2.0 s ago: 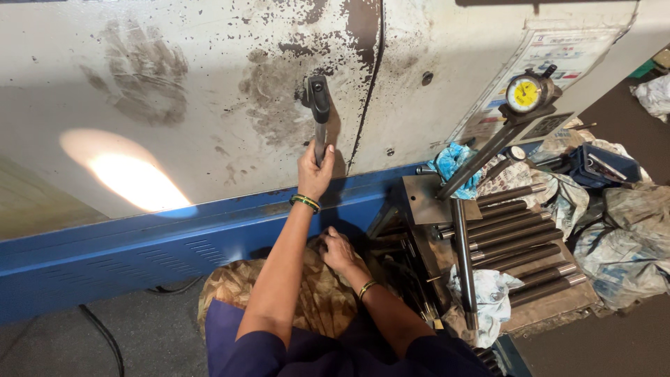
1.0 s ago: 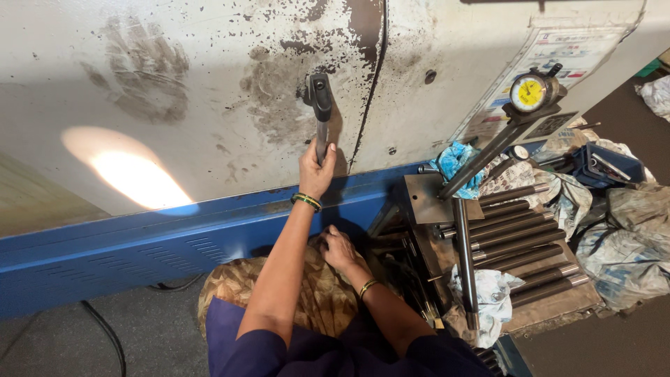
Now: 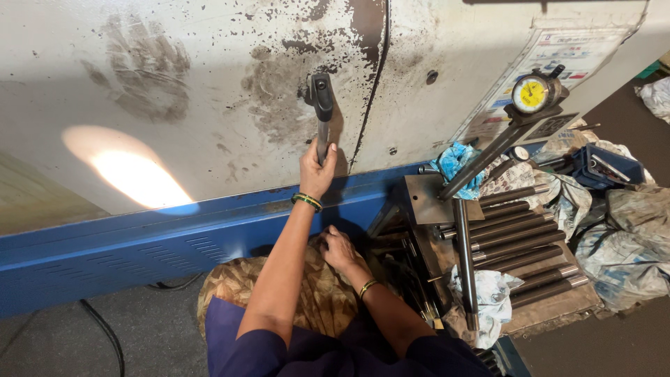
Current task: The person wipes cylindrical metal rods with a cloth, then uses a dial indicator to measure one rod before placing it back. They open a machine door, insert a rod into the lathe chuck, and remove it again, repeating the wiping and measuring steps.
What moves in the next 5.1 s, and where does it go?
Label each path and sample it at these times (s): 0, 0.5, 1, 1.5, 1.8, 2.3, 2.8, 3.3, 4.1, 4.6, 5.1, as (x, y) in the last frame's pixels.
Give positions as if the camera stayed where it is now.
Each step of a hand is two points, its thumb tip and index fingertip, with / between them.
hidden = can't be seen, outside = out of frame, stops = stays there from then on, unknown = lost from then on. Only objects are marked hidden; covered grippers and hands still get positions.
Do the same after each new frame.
white sliding machine door with handle: (208, 97) (209, 97) (211, 95) (208, 92) (207, 92) (205, 94) (201, 98) (194, 99) (198, 99) (202, 97) (205, 94)

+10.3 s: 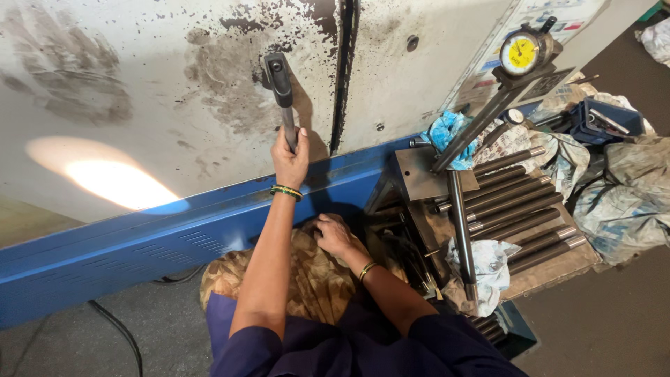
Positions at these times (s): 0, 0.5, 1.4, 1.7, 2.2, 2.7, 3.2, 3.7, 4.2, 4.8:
white sliding machine door with handle: (156, 94) (155, 93) (157, 92) (159, 91) (161, 88) (161, 84) (62, 98) outside outside outside
right hand: (317, 233)/(313, 226) (315, 232)/(315, 224) (316, 233)/(314, 224) (316, 233)/(315, 224) (317, 232)/(316, 224) (319, 232)/(316, 222) (318, 231)/(316, 219) (318, 229)/(314, 220) (238, 118)/(246, 104) outside

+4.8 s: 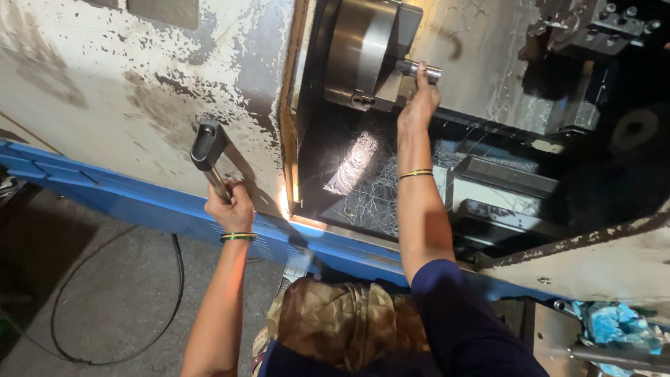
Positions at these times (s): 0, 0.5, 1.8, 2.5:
white sliding machine door with handle: (120, 99) (119, 102) (158, 103) (182, 103)
metal rod with shiny machined end: (417, 70) (440, 79) (519, 149) (505, 189)
left hand: (232, 178)/(233, 184) (232, 178)/(233, 182) (228, 178)/(225, 179) (233, 175)/(226, 167)
right hand: (423, 61)/(422, 69) (452, 65)/(445, 68) (516, 129)/(535, 136) (494, 176)/(512, 174)

